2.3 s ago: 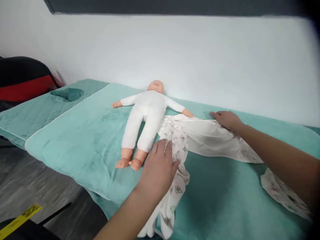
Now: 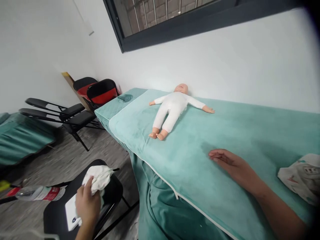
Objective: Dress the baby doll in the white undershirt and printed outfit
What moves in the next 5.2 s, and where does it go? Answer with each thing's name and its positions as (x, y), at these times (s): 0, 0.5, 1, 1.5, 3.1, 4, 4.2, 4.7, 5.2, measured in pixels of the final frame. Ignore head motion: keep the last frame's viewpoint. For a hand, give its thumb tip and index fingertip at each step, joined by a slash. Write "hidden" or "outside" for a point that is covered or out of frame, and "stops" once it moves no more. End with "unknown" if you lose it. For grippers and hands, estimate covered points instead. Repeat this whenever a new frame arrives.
white baby clothes with pink print: (98, 180) (91, 195) (90, 190) hidden hidden (103, 184) hidden hidden hidden
white baby shirt with teal print: (307, 170) (307, 170) (307, 170) (307, 170) (308, 156) (226, 152) (242, 164) (271, 152) (256, 133)
white baby pants with teal print: (298, 181) (298, 181) (298, 181) (298, 181) outside outside stops
left hand: (95, 186)/(90, 176) (95, 201)/(97, 187) (97, 198)/(96, 186) unknown
right hand: (213, 157)/(209, 154) (215, 160)/(210, 160) (218, 159)/(212, 160) (298, 192)/(296, 181) outside (313, 184)/outside (277, 169)/(275, 133) (290, 121)/outside outside

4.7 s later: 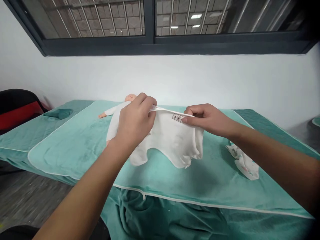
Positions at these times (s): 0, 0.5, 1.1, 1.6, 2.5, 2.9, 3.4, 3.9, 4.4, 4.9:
white baby shirt with teal print: (165, 137) (171, 128) (174, 144) (174, 136) (172, 134) (172, 132) (172, 132) (172, 133) (175, 132) (175, 132)
left hand: (146, 112)/(155, 106) (139, 111)/(141, 107) (164, 131)/(169, 127) (166, 120)/(164, 115) (166, 120)/(160, 115) (167, 118)/(161, 114) (166, 119)/(161, 115) (167, 125)/(160, 121) stops
right hand: (180, 117)/(193, 123) (210, 113)/(204, 111) (185, 131)/(181, 129) (181, 127)/(182, 118) (177, 123)/(181, 117) (177, 121)/(180, 115) (177, 121)/(180, 117) (178, 126)/(178, 121) (174, 147)/(174, 141) (176, 147)/(176, 148)

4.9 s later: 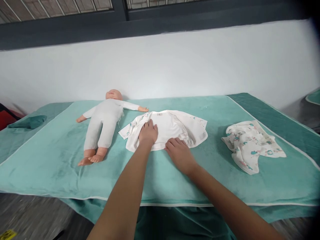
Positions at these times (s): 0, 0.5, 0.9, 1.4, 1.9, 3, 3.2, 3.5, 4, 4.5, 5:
right hand: (166, 148)/(167, 148) (199, 120)/(199, 120) (208, 117)/(209, 115) (199, 122)/(197, 121) (162, 128)/(160, 123) (186, 152)/(183, 150) (191, 149)/(186, 149) (178, 140)/(176, 141) (163, 122)/(167, 116) (160, 128)/(164, 121) (159, 131)/(163, 122)

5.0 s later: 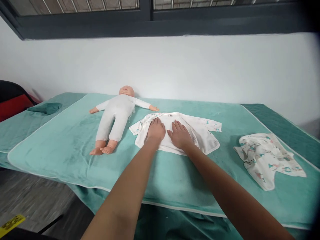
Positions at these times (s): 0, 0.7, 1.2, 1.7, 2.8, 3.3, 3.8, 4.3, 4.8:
baby doll: (119, 109) (119, 109) (119, 109) (119, 111) (172, 119) (177, 126) (179, 131) (180, 130) (182, 130)
white baby shirt with teal print: (173, 133) (170, 135) (170, 135) (170, 135) (170, 135) (170, 135) (170, 135) (159, 139) (157, 138)
left hand: (162, 123)/(159, 119) (156, 153)/(160, 148) (147, 153)/(149, 150) (104, 130)/(104, 125) (166, 129)/(163, 122) (168, 135)/(165, 128) (164, 134)/(166, 132) (146, 125)/(146, 123) (141, 122)/(140, 122)
right hand: (169, 130)/(173, 123) (170, 131)/(173, 123) (166, 136)/(166, 127) (129, 99)/(135, 100) (173, 95)/(176, 96) (174, 101)/(177, 100) (146, 122)/(148, 120) (148, 119)/(152, 118) (151, 120)/(154, 118)

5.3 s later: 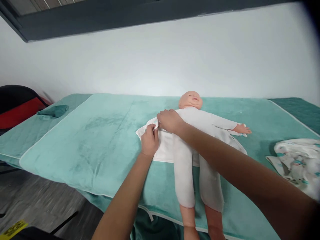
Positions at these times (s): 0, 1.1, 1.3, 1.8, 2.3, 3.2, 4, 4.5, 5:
baby doll: (194, 130) (191, 132) (192, 129) (190, 127) (185, 131) (190, 129) (181, 129) (176, 127) (181, 130)
white baby shirt with teal print: (166, 143) (168, 138) (167, 140) (166, 137) (210, 144) (205, 138) (202, 139) (200, 139) (219, 136)
left hand: (156, 129)/(156, 126) (158, 112)/(160, 117) (165, 114)/(165, 116) (167, 108)/(167, 114) (201, 106)/(197, 111) (183, 132)/(180, 143) (204, 118)/(209, 109) (197, 112)/(203, 111) (209, 115)/(209, 112)
right hand: (159, 122)/(161, 121) (197, 106)/(192, 103) (218, 111)/(214, 114) (203, 114)/(204, 110) (195, 118)/(194, 113) (234, 114)/(235, 115) unknown

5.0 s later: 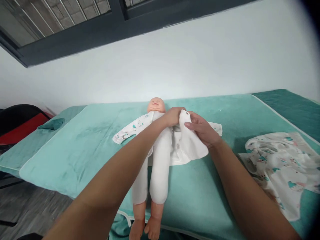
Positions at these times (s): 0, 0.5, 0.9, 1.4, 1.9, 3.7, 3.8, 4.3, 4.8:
baby doll: (158, 135) (154, 138) (154, 138) (154, 138) (154, 138) (156, 124) stops
white baby shirt with teal print: (180, 140) (160, 139) (161, 136) (165, 137) (160, 138) (157, 123) (157, 122) (161, 125) (168, 122)
left hand: (181, 118)/(181, 116) (144, 117)/(148, 116) (121, 139)/(121, 130) (112, 136)/(113, 128) (109, 135)/(112, 132) (142, 123)/(144, 122) (144, 124)/(145, 122) (139, 127)/(140, 125) (129, 128)/(129, 127)
right hand: (185, 122)/(181, 114) (183, 133)/(175, 131) (178, 131)/(175, 129) (179, 130)/(178, 129) (184, 131)/(186, 140) (169, 131)/(169, 122) (168, 131)/(168, 122) (180, 133)/(183, 128) (208, 126)/(217, 121)

